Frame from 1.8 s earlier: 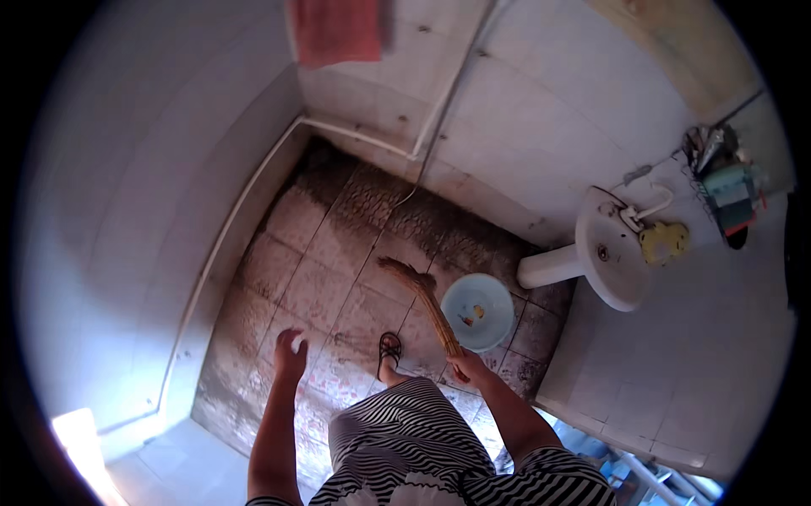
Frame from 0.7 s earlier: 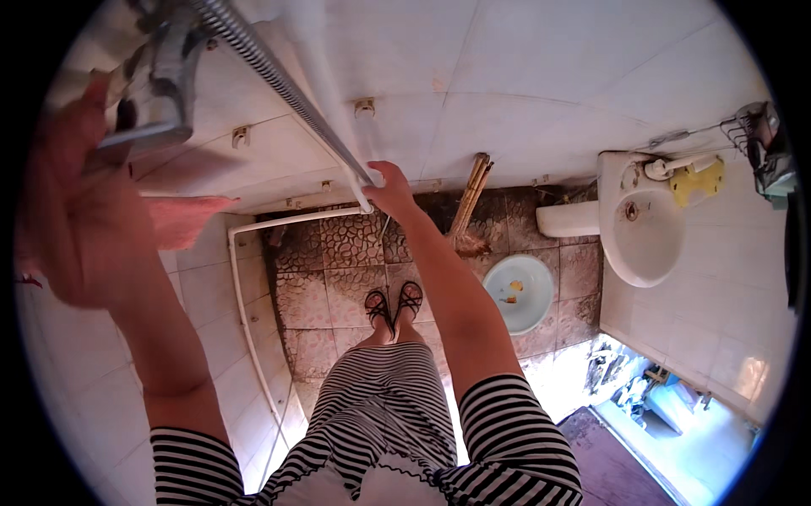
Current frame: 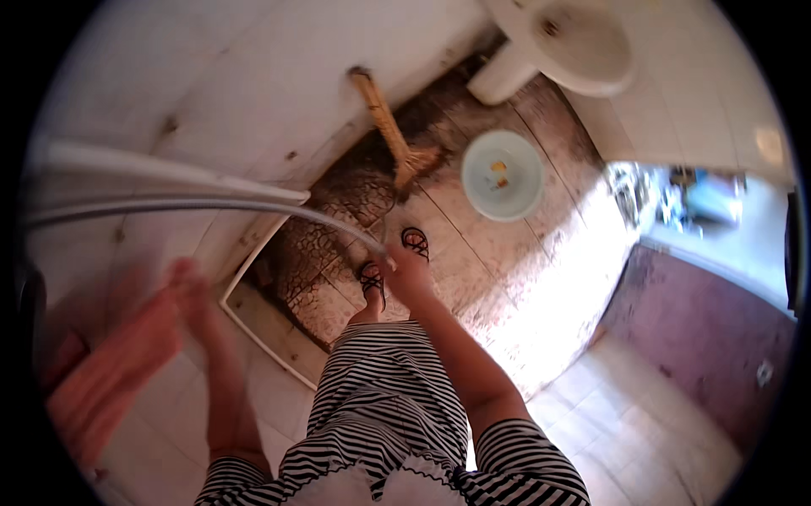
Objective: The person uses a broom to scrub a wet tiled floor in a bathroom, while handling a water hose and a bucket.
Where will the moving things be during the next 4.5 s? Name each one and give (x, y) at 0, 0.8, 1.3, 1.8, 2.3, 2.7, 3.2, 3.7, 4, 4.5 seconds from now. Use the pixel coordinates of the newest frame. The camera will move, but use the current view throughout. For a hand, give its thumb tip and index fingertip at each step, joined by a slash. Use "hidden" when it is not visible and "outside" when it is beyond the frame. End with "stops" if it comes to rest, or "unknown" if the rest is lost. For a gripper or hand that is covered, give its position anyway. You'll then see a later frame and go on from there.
metal shower hose: (291, 211) (461, 352) (494, 383) (512, 402) (544, 372) (574, 362) (582, 365) (587, 369) (593, 363) (593, 361)
left hand: (202, 276)/(182, 262) (481, 353)/(479, 357) (482, 375)/(475, 382) (561, 383)/(554, 386) (568, 350)/(561, 350) (573, 360)/(566, 361) (576, 359)/(571, 357) (586, 367)/(581, 363) (593, 365)/(589, 362) (591, 364)/(590, 358)
right hand: (379, 258)/(383, 248) (503, 356)/(485, 342) (545, 375)/(543, 375) (547, 397)/(546, 389) (576, 371)/(573, 367) (593, 362)/(589, 356) (598, 372)/(596, 367) (606, 370)/(602, 364) (616, 352)/(612, 346) (619, 354)/(616, 350)

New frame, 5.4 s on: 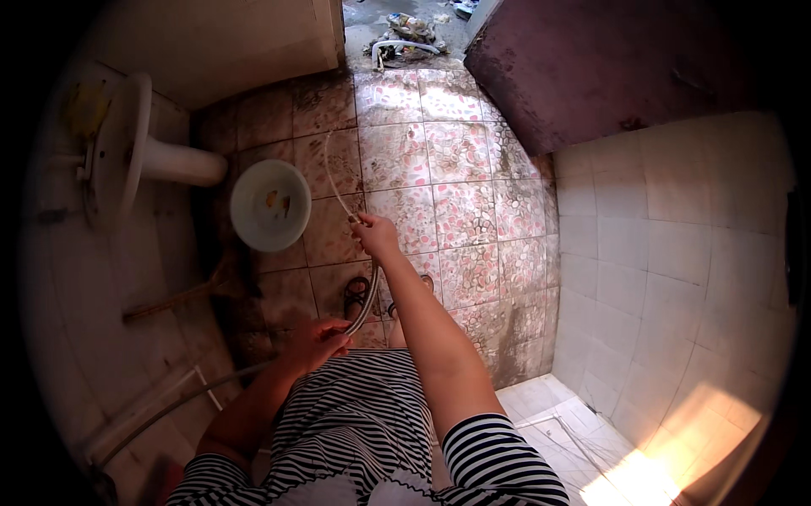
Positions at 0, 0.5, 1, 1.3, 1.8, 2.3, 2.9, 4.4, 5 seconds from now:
metal shower hose: (362, 316) (368, 323) (373, 316) (393, 316) (434, 307) (461, 315) (472, 357) (449, 391) (446, 388)
left hand: (344, 334)/(349, 324) (350, 335)/(354, 327) (353, 329)/(357, 320) (370, 330)/(376, 320) (403, 324)/(410, 309) (424, 334)/(433, 319) (436, 374)/(447, 357) (410, 393)/(418, 385) (409, 393)/(416, 382)
right hand: (354, 223)/(359, 210) (405, 248)/(414, 240) (424, 260)/(430, 256) (459, 278)/(457, 273) (511, 266)/(511, 258) (534, 281)/(529, 272) (543, 341)/(539, 336) (528, 402)/(525, 398) (521, 398)/(525, 395)

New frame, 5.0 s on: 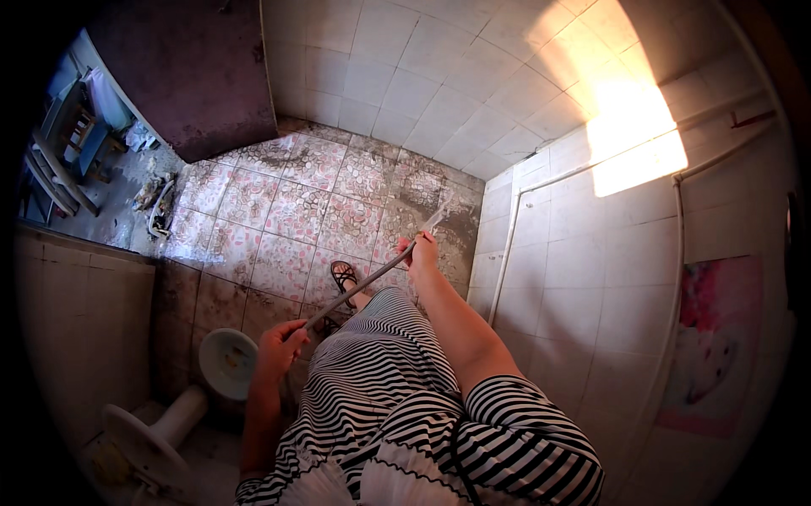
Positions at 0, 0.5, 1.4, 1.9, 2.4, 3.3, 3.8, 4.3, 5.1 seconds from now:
metal shower hose: (345, 297) (337, 300) (324, 309) (318, 302) (326, 304) (320, 323) (313, 321) (325, 310) (311, 368)
left hand: (301, 328)/(305, 319) (294, 329)/(297, 320) (287, 332)/(287, 323) (278, 328)/(280, 322) (286, 329)/(288, 323) (280, 349)/(282, 342) (278, 349)/(278, 342) (289, 340)/(291, 332) (294, 397)/(293, 389)
right hand: (417, 233)/(421, 227) (399, 230)/(402, 224) (364, 243)/(368, 236) (355, 248)/(356, 245) (363, 253)/(361, 250) (359, 267)/(358, 262) (343, 266)/(343, 255) (366, 259)/(367, 250) (308, 308)/(305, 299)

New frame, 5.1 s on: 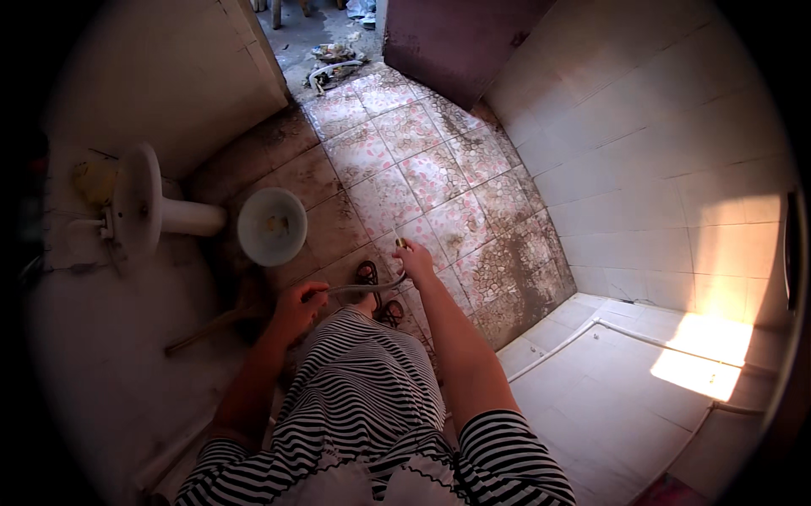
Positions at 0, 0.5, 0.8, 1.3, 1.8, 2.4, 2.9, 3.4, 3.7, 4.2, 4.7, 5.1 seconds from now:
metal shower hose: (355, 288) (277, 234) (256, 219) (274, 213) (325, 251) (394, 329) (416, 361) (423, 363) (424, 364) (426, 365) (447, 368) (462, 377)
left hand: (324, 294)/(327, 289) (238, 253)/(244, 247) (219, 230)/(226, 225) (229, 218)/(237, 213) (277, 236)/(287, 231) (359, 320)/(367, 312) (395, 360)/(401, 352) (400, 364)/(405, 356) (404, 366)/(409, 358) (406, 367)/(412, 358) (415, 365)/(423, 357) (424, 377)/(433, 366)
right hand: (398, 245)/(399, 237) (334, 181)/(340, 178) (328, 172)/(336, 171) (358, 187)/(359, 187) (420, 276)/(427, 278) (466, 350)/(468, 349) (462, 379)/(460, 377) (484, 375)/(486, 373) (482, 376)/(483, 374) (482, 380)/(482, 377) (520, 379)/(523, 375) (546, 381)/(549, 376)

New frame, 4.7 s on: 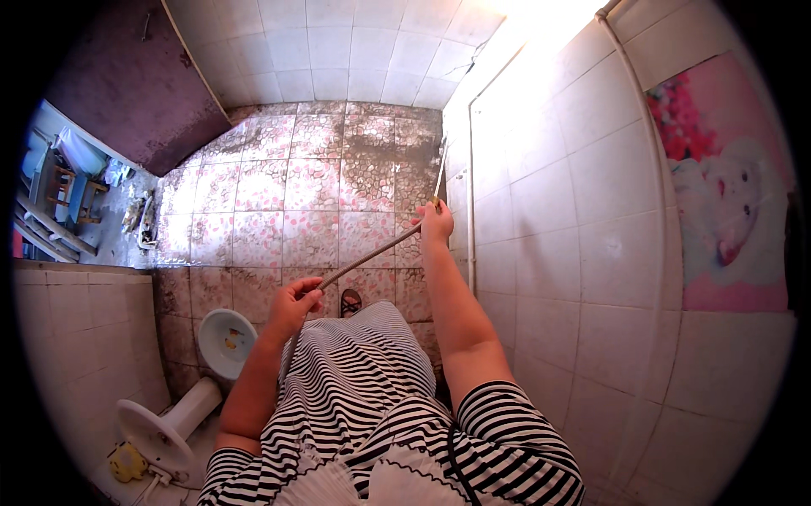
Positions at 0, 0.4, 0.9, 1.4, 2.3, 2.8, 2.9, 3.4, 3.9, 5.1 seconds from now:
metal shower hose: (355, 263) (366, 254) (372, 259) (382, 252) (380, 262) (377, 277) (376, 280) (373, 303) (382, 320) (429, 319)
left hand: (317, 290)/(320, 278) (327, 288)/(328, 274) (332, 293)/(336, 281) (339, 299)/(343, 287) (331, 298)/(335, 290) (328, 304)/(332, 297) (327, 305)/(332, 299) (326, 315)/(331, 309) (338, 322)/(340, 316) (361, 325)/(366, 316)
right hand: (429, 200)/(431, 195) (441, 175)/(442, 170) (449, 176)/(451, 172) (477, 141)/(481, 136) (464, 172)/(461, 174) (452, 220)/(451, 224) (451, 228)/(450, 230) (449, 278)/(445, 281) (452, 316)/(449, 318) (546, 306)/(553, 307)

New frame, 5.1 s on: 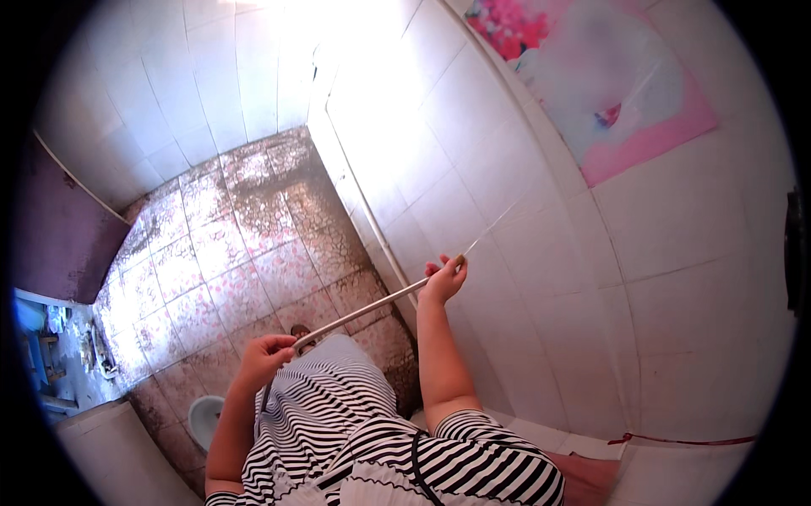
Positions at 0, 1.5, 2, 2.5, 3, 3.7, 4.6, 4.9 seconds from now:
straw hand broom: hidden (315, 486) (315, 486) (315, 486) (315, 486) (327, 500) (198, 462) (178, 449)
metal shower hose: (348, 316) (182, 466) outside (311, 497) (336, 478) (366, 469) (360, 469) (372, 477)
left hand: (291, 349)/(293, 339) (192, 472)/(190, 466) (224, 455)/(223, 452) (249, 463)/(245, 465) (262, 451)/(261, 449) (289, 443)/(289, 440) (335, 458)/(336, 462) (310, 449)/(314, 450)
right hand: (456, 254)/(465, 252) (164, 410)/(153, 391) (189, 360)/(189, 350) (156, 372)/(156, 365) (230, 479)/(232, 482) outside (201, 487)/(198, 493) (180, 472)/(175, 475)

